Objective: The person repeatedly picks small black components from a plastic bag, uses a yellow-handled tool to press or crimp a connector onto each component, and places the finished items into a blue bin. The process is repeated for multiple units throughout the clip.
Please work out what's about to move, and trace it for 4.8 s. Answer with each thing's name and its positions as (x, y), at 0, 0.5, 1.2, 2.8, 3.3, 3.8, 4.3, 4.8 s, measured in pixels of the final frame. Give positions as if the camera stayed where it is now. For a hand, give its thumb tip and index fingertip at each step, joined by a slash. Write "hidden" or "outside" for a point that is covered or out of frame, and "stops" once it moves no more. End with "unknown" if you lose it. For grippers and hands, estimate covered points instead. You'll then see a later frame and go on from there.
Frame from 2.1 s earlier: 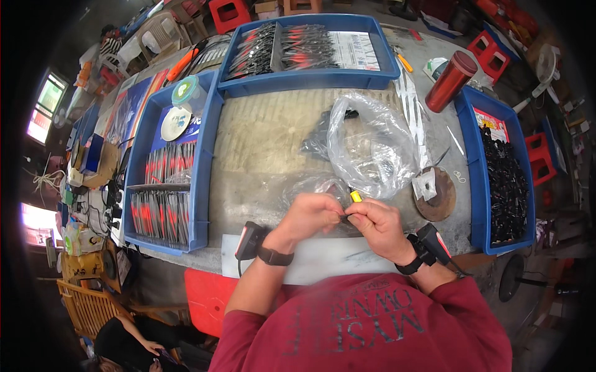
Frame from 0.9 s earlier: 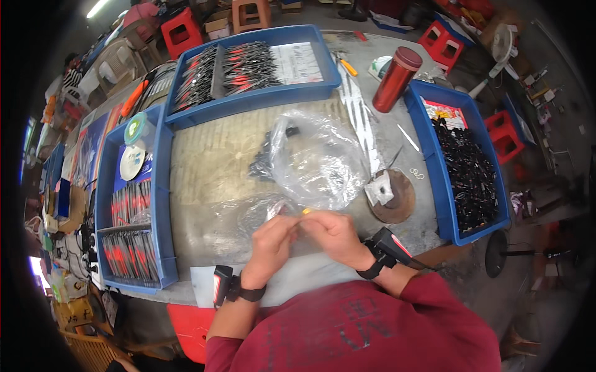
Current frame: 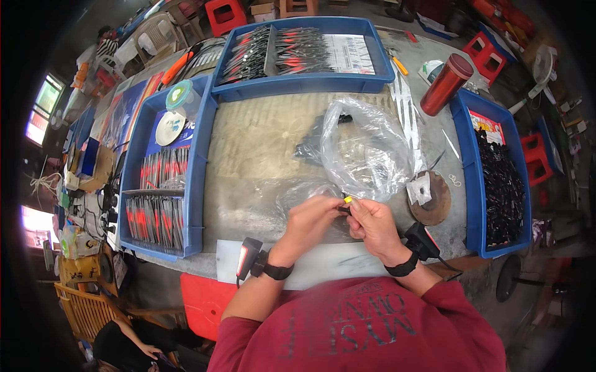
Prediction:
small black plastic component: (343, 210) (346, 218) (342, 211) (366, 206) (367, 210) (348, 216) (345, 223) (344, 223)
left hand: (335, 212)/(340, 202) (338, 216)/(344, 213) (336, 214)/(337, 202) (343, 225)/(353, 222) (344, 215)/(349, 211) (340, 213)/(342, 210) (339, 217)/(340, 219) (336, 222)/(334, 222)
right hand: (352, 202)/(343, 210) (352, 207)/(348, 224) (350, 206)/(342, 213) (374, 208)/(370, 203) (374, 213)/(370, 208) (358, 216)/(354, 211) (353, 222)/(349, 218) (351, 223)/(348, 219)

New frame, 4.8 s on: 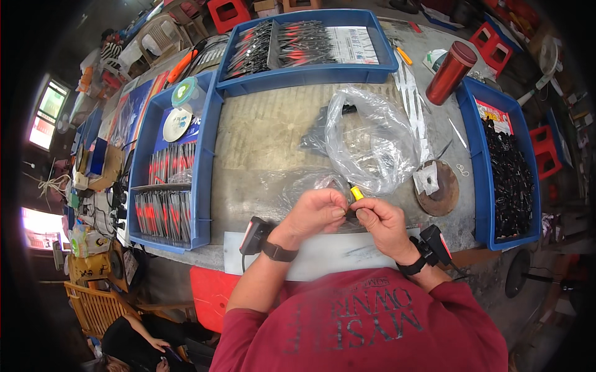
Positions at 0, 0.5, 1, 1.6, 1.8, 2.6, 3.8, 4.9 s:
small black plastic component: (350, 213) (350, 211) (348, 214) (352, 205) (349, 209) (350, 202) (354, 202) (358, 196)
left hand: (341, 212)/(340, 212) (342, 211)/(343, 207) (344, 216)/(344, 211) (343, 207)/(347, 202) (341, 213)/(345, 208) (342, 200)/(343, 197) (342, 202)/(345, 198) (345, 202)/(350, 198)
right hand: (357, 213)/(354, 209) (357, 209)/(352, 204) (356, 213)/(355, 209) (358, 201)/(352, 207) (357, 208)/(354, 209) (358, 197)/(354, 208) (362, 197)/(355, 206) (366, 199)/(359, 191)

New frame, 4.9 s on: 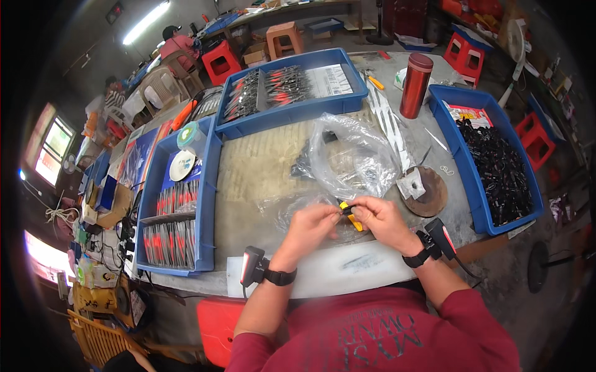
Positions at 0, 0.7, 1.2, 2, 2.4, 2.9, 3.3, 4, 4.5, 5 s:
small black plastic component: (347, 210) (350, 213) (436, 177) hidden hidden hidden hidden hidden hidden hidden
small black plastic component: hidden hidden hidden hidden hidden hidden hidden (330, 153) (373, 164) (411, 167)
left hand: (336, 217)/(341, 213) (341, 220)/(345, 216) (330, 219)/(331, 216) (333, 220)/(333, 214) (328, 210)/(327, 205) (326, 209)/(327, 203) (324, 207)/(325, 201) (315, 206)/(316, 202) (320, 213)/(320, 209) (322, 211)/(322, 207)
right hand: (354, 210)/(347, 205) (357, 216)/(352, 208) (443, 187)/(443, 179) (468, 114)/(467, 104) (338, 151)/(334, 148) (326, 149)/(323, 141) (333, 152)/(332, 141) (334, 153)/(339, 148) (363, 151)/(367, 158) (417, 172)/(414, 168)

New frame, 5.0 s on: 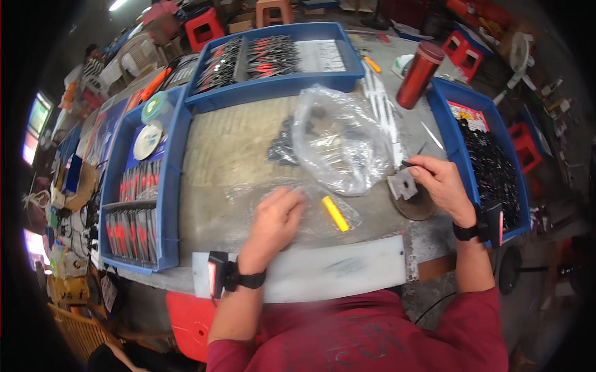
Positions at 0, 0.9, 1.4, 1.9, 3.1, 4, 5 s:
small black plastic component: (407, 165) (406, 184) (395, 176) (323, 197) (314, 205) stops
right hand: (414, 172)/(409, 165) (410, 181)/(411, 179) (405, 178)/(403, 173) (328, 201)/(326, 193) (322, 202)/(320, 200) (324, 197)/(315, 197) (323, 201)/(319, 193)

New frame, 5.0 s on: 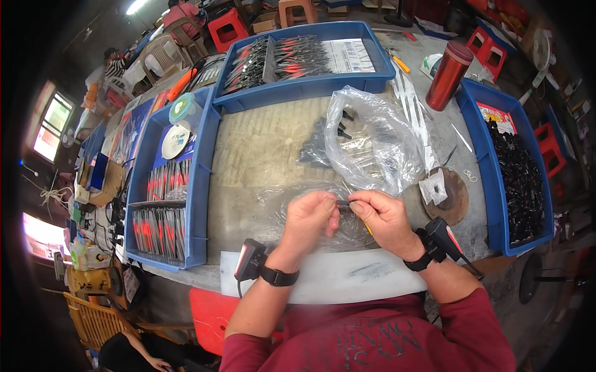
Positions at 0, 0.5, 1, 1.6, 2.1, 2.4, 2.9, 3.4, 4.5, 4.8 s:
small black plastic component: (343, 204) (342, 208) (345, 208) (350, 211) (350, 200) (348, 201) (347, 209) (352, 204) (346, 202) (448, 150)
left hand: (330, 200)/(337, 201) (330, 203)/(337, 207) (337, 208)/(339, 207) (343, 209)/(347, 203) (338, 205)/(341, 196) (337, 205)/(341, 203) (342, 217)/(345, 216) (342, 212)/(344, 212) (338, 212)/(342, 207) (333, 218)/(333, 215)
right hand: (354, 205)/(351, 196) (352, 210)/(350, 202) (352, 209)/(350, 205) (354, 202)/(348, 213) (360, 196)/(356, 209) (358, 199)/(352, 200) (353, 211)/(350, 203) (360, 201)/(354, 195) (357, 201)/(352, 193) (462, 153)/(457, 148)

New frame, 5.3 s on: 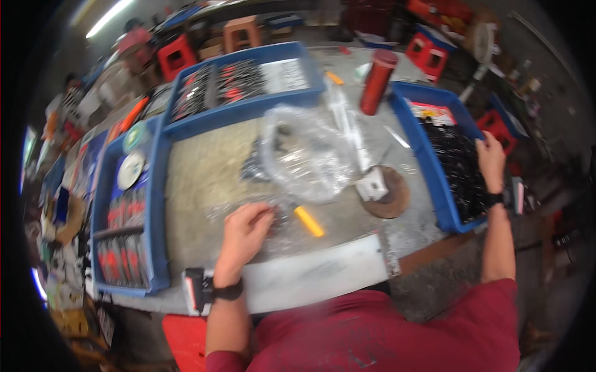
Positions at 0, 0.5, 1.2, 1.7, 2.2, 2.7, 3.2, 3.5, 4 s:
small black plastic component: hidden hidden hidden (291, 151) (302, 175) (351, 152) (383, 176) stops
left hand: (269, 216)/(269, 211) (267, 215)/(266, 209) (280, 225)/(279, 222) (278, 225)/(278, 221) (270, 213)/(268, 213) (270, 214)/(269, 213) (273, 218)/(271, 216) stops
right hand: (477, 140)/(482, 132) (355, 164)/(353, 157) (285, 149)/(283, 144) (292, 154)/(288, 145) (299, 181)/(292, 169) (355, 150)/(351, 144) (384, 171)/(383, 168) (381, 178)/(380, 174) (383, 178)/(381, 174)

